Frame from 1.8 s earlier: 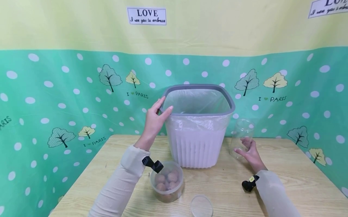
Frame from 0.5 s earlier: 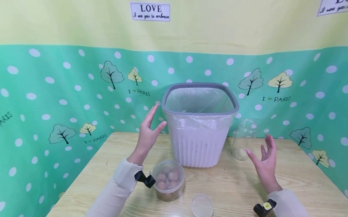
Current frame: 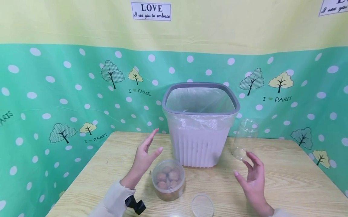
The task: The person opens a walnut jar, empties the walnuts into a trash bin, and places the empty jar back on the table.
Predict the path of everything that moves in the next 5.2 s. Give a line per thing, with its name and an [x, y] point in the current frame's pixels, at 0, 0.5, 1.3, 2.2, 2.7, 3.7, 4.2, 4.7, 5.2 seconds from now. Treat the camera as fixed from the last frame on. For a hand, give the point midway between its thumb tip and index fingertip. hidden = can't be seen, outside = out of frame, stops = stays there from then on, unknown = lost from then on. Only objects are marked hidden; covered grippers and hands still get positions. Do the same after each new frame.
clear lidded plastic jar of walnuts: [169, 180] [169, 180] [168, 180] [169, 179] [170, 178] [183, 172] [189, 170] [193, 164] [195, 160]
left hand: [157, 139] [158, 160] [156, 176] [160, 178] [161, 176] [171, 170] [181, 169] [188, 164] [189, 159]
right hand: [242, 164] [208, 177] [179, 177] [174, 176] [176, 175] [191, 171] [197, 170] [199, 166] [200, 161]

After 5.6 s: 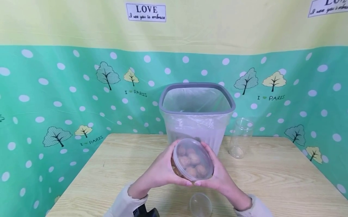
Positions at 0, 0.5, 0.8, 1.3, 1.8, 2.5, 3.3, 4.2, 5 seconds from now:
clear lidded plastic jar of walnuts: [192, 161] [193, 163] [194, 164] [194, 166] [195, 169] [194, 171] [194, 163] stops
left hand: [187, 162] [188, 164] [189, 165] [189, 167] [190, 168] [190, 171] [189, 165] stops
right hand: [197, 163] [199, 165] [199, 166] [200, 166] [200, 168] [203, 170] [199, 168] [198, 165] [200, 165]

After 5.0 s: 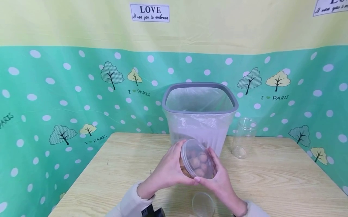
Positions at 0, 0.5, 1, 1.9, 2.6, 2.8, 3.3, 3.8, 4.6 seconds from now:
clear lidded plastic jar of walnuts: [197, 161] [196, 162] [198, 168] [197, 163] [198, 163] [198, 163] [199, 163] [198, 164] [200, 169]
right hand: [202, 164] [202, 164] [206, 167] [206, 161] [205, 165] [204, 165] [206, 166] [206, 166] [208, 170]

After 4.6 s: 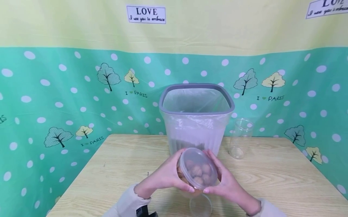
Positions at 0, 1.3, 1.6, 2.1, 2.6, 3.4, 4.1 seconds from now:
clear lidded plastic jar of walnuts: [197, 170] [196, 161] [195, 161] [195, 160] [195, 163] stops
left hand: [192, 171] [190, 163] [190, 162] [190, 162] [189, 164] [189, 168] [189, 166]
right hand: [205, 170] [204, 162] [204, 163] stops

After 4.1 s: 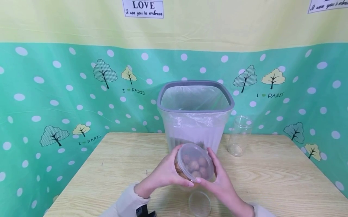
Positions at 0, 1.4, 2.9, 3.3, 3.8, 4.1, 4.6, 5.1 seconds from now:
clear lidded plastic jar of walnuts: [194, 164] [194, 166] [195, 174] [195, 173] [194, 169] stops
left hand: [188, 166] [187, 166] [188, 173] [188, 173] [189, 169] stops

